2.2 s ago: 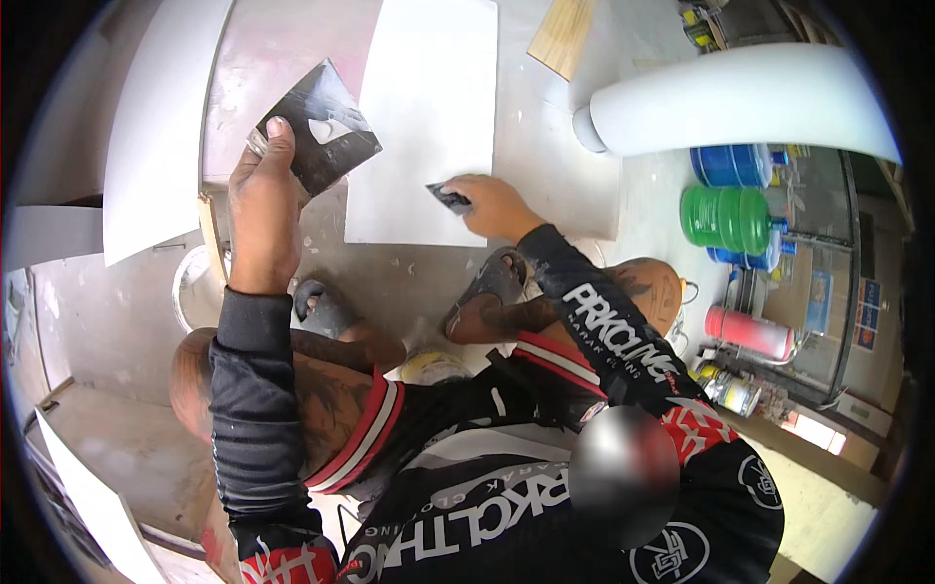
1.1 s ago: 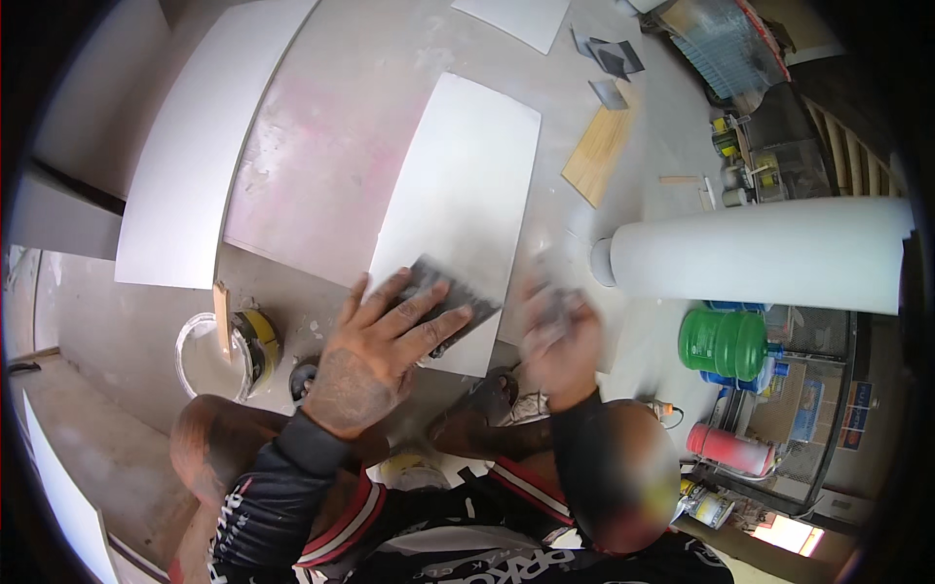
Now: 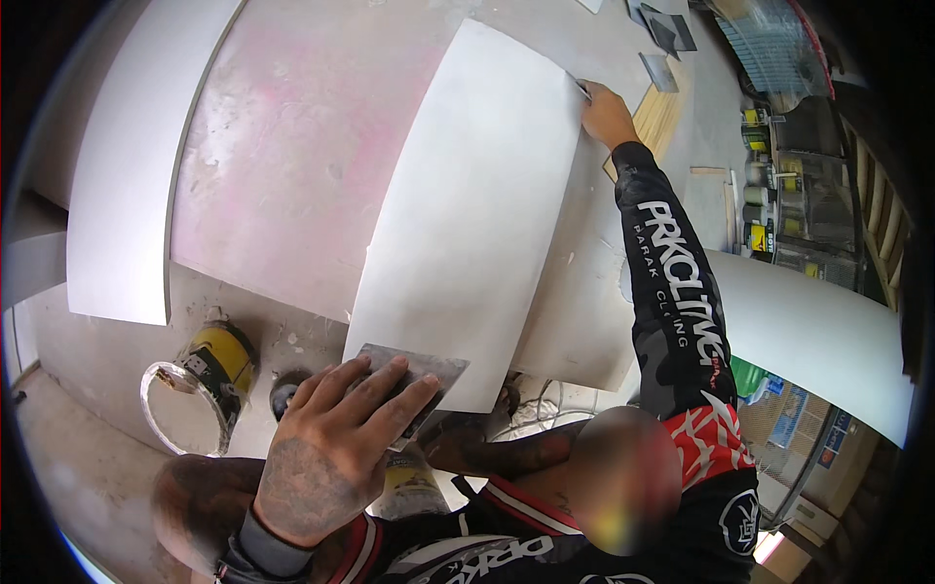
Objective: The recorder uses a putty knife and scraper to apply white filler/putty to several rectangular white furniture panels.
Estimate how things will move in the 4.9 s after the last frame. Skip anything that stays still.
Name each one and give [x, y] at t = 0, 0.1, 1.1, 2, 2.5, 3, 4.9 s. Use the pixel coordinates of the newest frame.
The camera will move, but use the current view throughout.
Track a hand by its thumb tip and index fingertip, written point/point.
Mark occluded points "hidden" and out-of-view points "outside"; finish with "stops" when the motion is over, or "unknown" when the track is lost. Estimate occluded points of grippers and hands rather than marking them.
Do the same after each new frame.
wide metal scraper: [413, 381] [411, 380] [428, 415] [375, 413] [454, 472] [399, 367] [320, 400]
metal putty knife: [580, 86] [576, 84] [556, 182] [465, 421] [514, 486] [606, 158] [480, 325]
left hand: [390, 444]/[421, 379] [387, 443]/[414, 379] [385, 444]/[429, 400] [357, 425]/[369, 377] [424, 465]/[453, 444] [355, 420]/[418, 373] [283, 425]/[298, 359]
right hand: [588, 98]/[583, 82] [584, 93]/[578, 80] [564, 202]/[556, 177] [478, 434]/[471, 412] [509, 485]/[499, 465] [629, 186]/[622, 166] [493, 339]/[487, 314]

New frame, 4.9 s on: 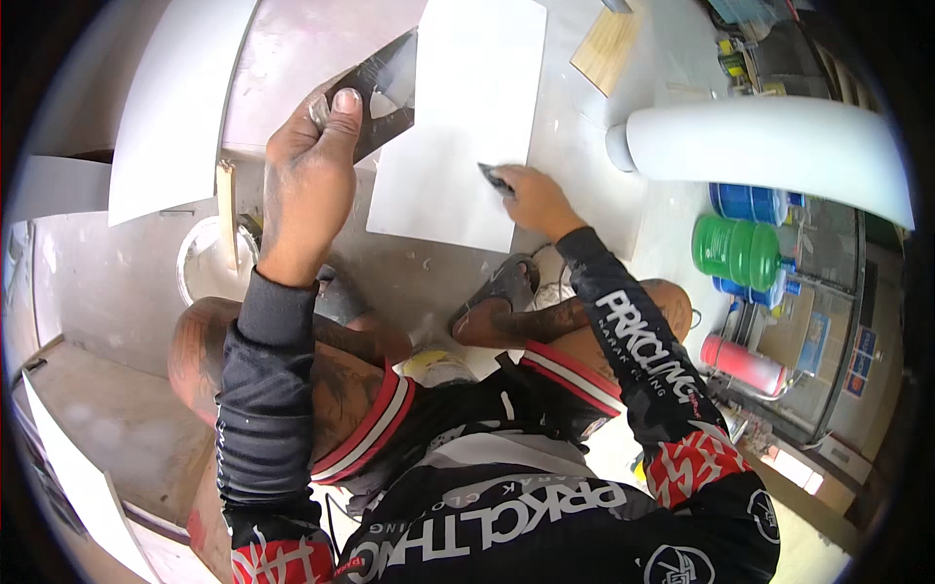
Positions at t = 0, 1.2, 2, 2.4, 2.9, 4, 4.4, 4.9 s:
wide metal scraper: [377, 96] [326, 182] [368, 180] [385, 194] [452, 215] [426, 193] [427, 143] [521, 18]
metal putty knife: [495, 180] [501, 222] [500, 222] [504, 212] [567, 214] [537, 206] [541, 186] [610, 84]
white rectangular furniture panel: [465, 114] [452, 95] [468, 102] [471, 97] [497, 100] [490, 100] [522, 63] [610, 26]
left hand: [354, 89]/[363, 85] [313, 187]/[310, 174] [351, 173]/[355, 171] [367, 184]/[378, 180] [433, 207]/[447, 201] [397, 185]/[407, 176] [397, 126]/[404, 119] outside/[516, 5]
right hand: [509, 190]/[500, 170] [531, 208]/[525, 214] [524, 214]/[522, 218] [534, 212]/[528, 209] [594, 218]/[589, 213] [562, 211]/[557, 200] [567, 193]/[562, 177] [628, 101]/[625, 98]

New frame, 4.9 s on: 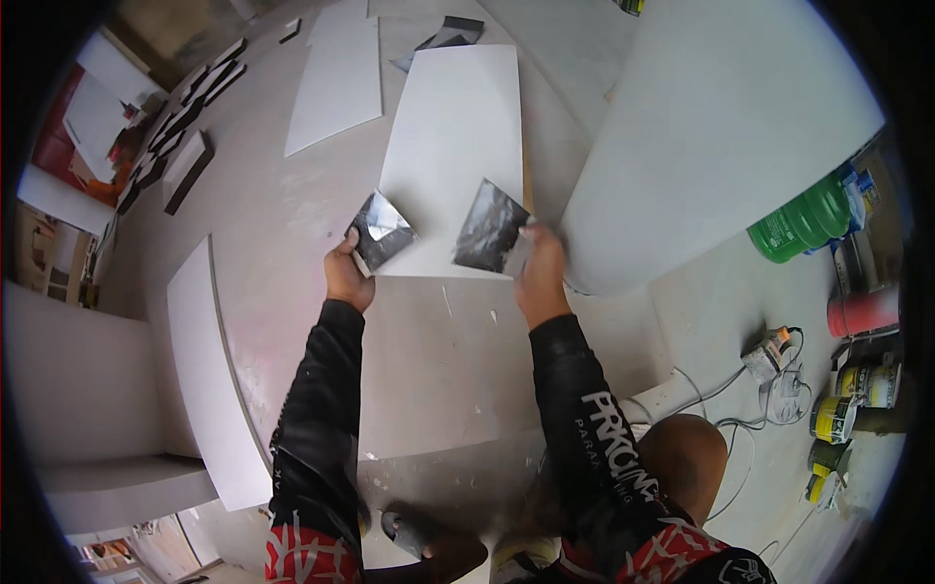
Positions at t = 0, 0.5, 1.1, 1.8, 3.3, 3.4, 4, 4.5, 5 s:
wide metal scraper: [380, 231] [399, 204] [281, 466] [313, 559] [436, 571] [423, 554] [429, 527] [375, 521] [392, 569]
metal putty knife: [491, 229] [461, 198] [420, 382] [340, 572] [414, 506] [430, 483] [472, 516] [471, 503] [404, 567]
white rectangular furniture panel: [456, 146] [469, 131] [464, 212] stops
left hand: [352, 230]/[366, 223] [377, 207]/[390, 198] [245, 475]/[258, 452] [292, 567]/[307, 560] outside [447, 576]/[435, 565] [452, 556]/[449, 533] [349, 528]/[356, 522] [403, 576]/[410, 579]
right hand: [523, 227]/[521, 223] [502, 189]/[490, 195] [449, 386]/[445, 355] [375, 581]/[340, 582] [432, 548]/[427, 549] [456, 505]/[446, 519] [481, 512]/[478, 502] [477, 506]/[482, 494] [434, 575]/[403, 568]

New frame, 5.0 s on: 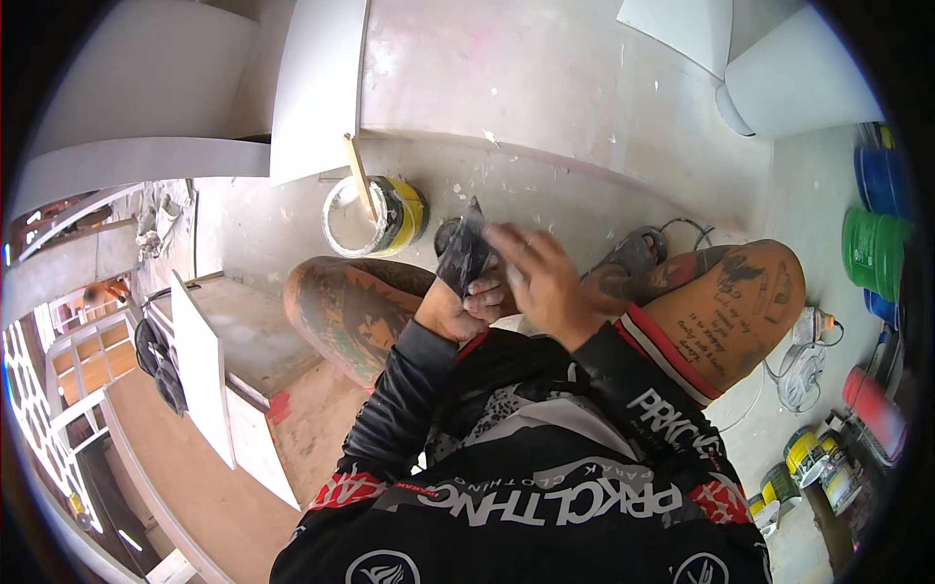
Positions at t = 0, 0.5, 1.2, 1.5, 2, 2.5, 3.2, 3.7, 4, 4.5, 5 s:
wide metal scraper: [465, 248] [483, 241] [461, 215] [464, 227] [461, 226] [467, 228] [460, 209] [466, 244] [464, 269] [512, 217] [423, 177]
metal putty knife: [489, 241] [545, 199] [485, 252] [504, 238] [498, 239] [502, 232] [516, 215] [512, 228] [583, 211] [613, 228] [560, 210]
left hand: [469, 264]/[478, 268] [457, 220]/[476, 235] [423, 196]/[434, 202] [440, 202]/[448, 211] [433, 199]/[440, 204] [435, 204]/[442, 204] [413, 195]/[423, 195] [441, 207]/[449, 211] [479, 260]/[461, 241] [483, 211]/[491, 213] [385, 177]/[393, 176]
right hand: [511, 270]/[492, 237] [548, 225]/[543, 185] [506, 286]/[480, 258] [525, 251]/[501, 223] [516, 254]/[494, 223] [520, 246]/[497, 218] [531, 235]/[515, 204] [535, 239]/[512, 209] [587, 199]/[581, 212] [639, 224]/[639, 221] [564, 213]/[571, 203]

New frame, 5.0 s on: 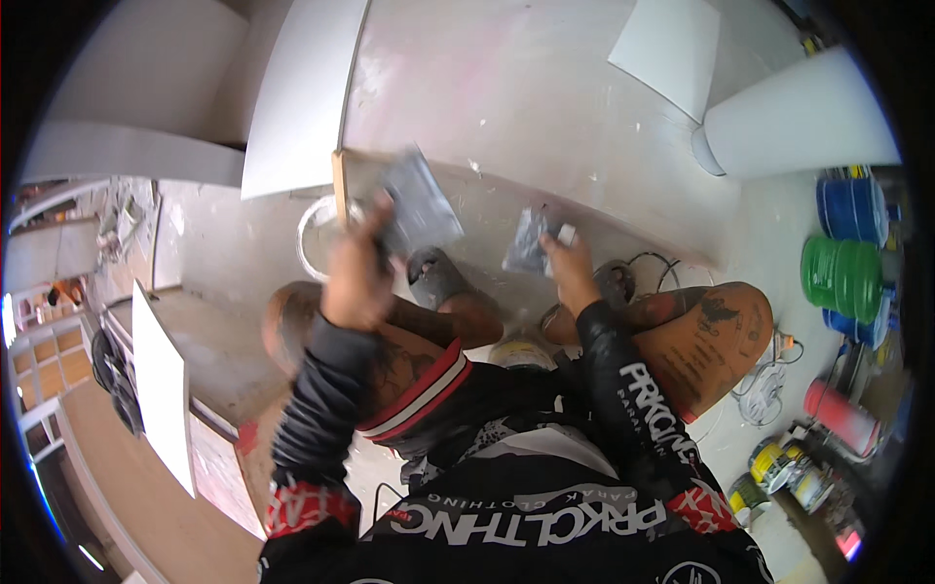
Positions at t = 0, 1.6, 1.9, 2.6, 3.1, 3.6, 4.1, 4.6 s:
wide metal scraper: [418, 204] [343, 120] [376, 151] [398, 154] [423, 140] [429, 127] [430, 123] [339, 111]
metal putty knife: [535, 242] [531, 236] [526, 224] [652, 161] [645, 141] [624, 84] [599, 147] [550, 154]
left hand: [379, 201]/[385, 200] [320, 116]/[327, 116] [351, 141]/[360, 141] [373, 142]/[379, 138] [405, 124]/[410, 122] [412, 111]/[415, 109] [414, 107]/[418, 106] [304, 112]/[313, 107]
right hand: [539, 245]/[544, 236] [551, 226]/[553, 219] [541, 216]/[538, 209] [664, 159]/[668, 158] [655, 127]/[669, 134] [633, 94]/[626, 82] [619, 161]/[596, 148] [559, 161]/[541, 145]

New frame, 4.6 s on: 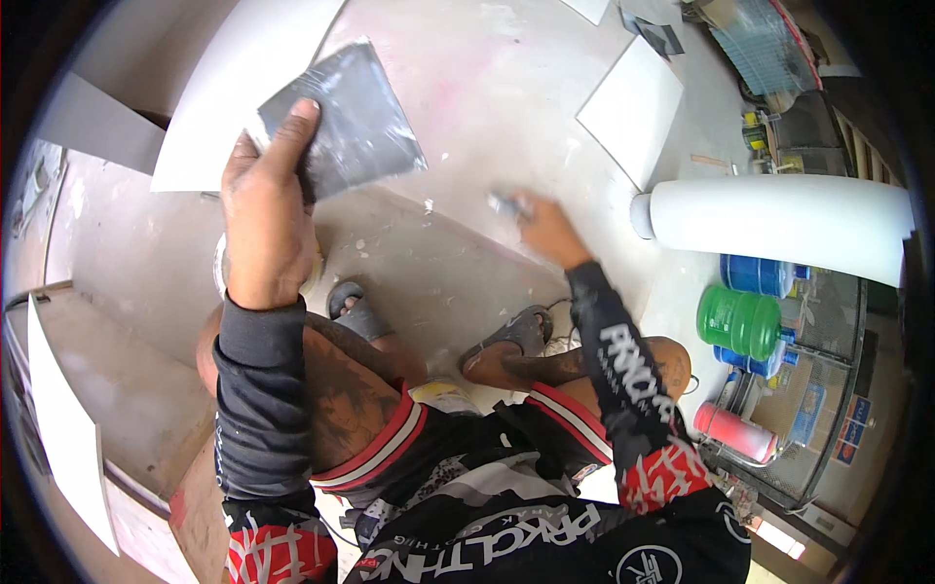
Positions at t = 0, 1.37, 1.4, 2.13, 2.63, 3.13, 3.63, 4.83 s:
wide metal scraper: [343, 123] [430, 309] [432, 316] [404, 318] [436, 320] [390, 261] [406, 260] [422, 296]
metal putty knife: [507, 204] [503, 350] [489, 364] [489, 285] [474, 297] [424, 300] [454, 270] [534, 344]
left hand: [300, 111]/[305, 105] [399, 281]/[419, 279] [403, 293]/[424, 290] [390, 294]/[393, 292] [431, 323]/[429, 299] [399, 263]/[374, 265] [409, 288]/[405, 276] [418, 307]/[429, 319]
right hand: [515, 213]/[499, 194] [506, 364]/[501, 349] [494, 372]/[487, 364] [499, 305]/[491, 275] [482, 310]/[470, 296] [429, 322]/[424, 290] [454, 277]/[462, 249] [526, 354]/[544, 332]

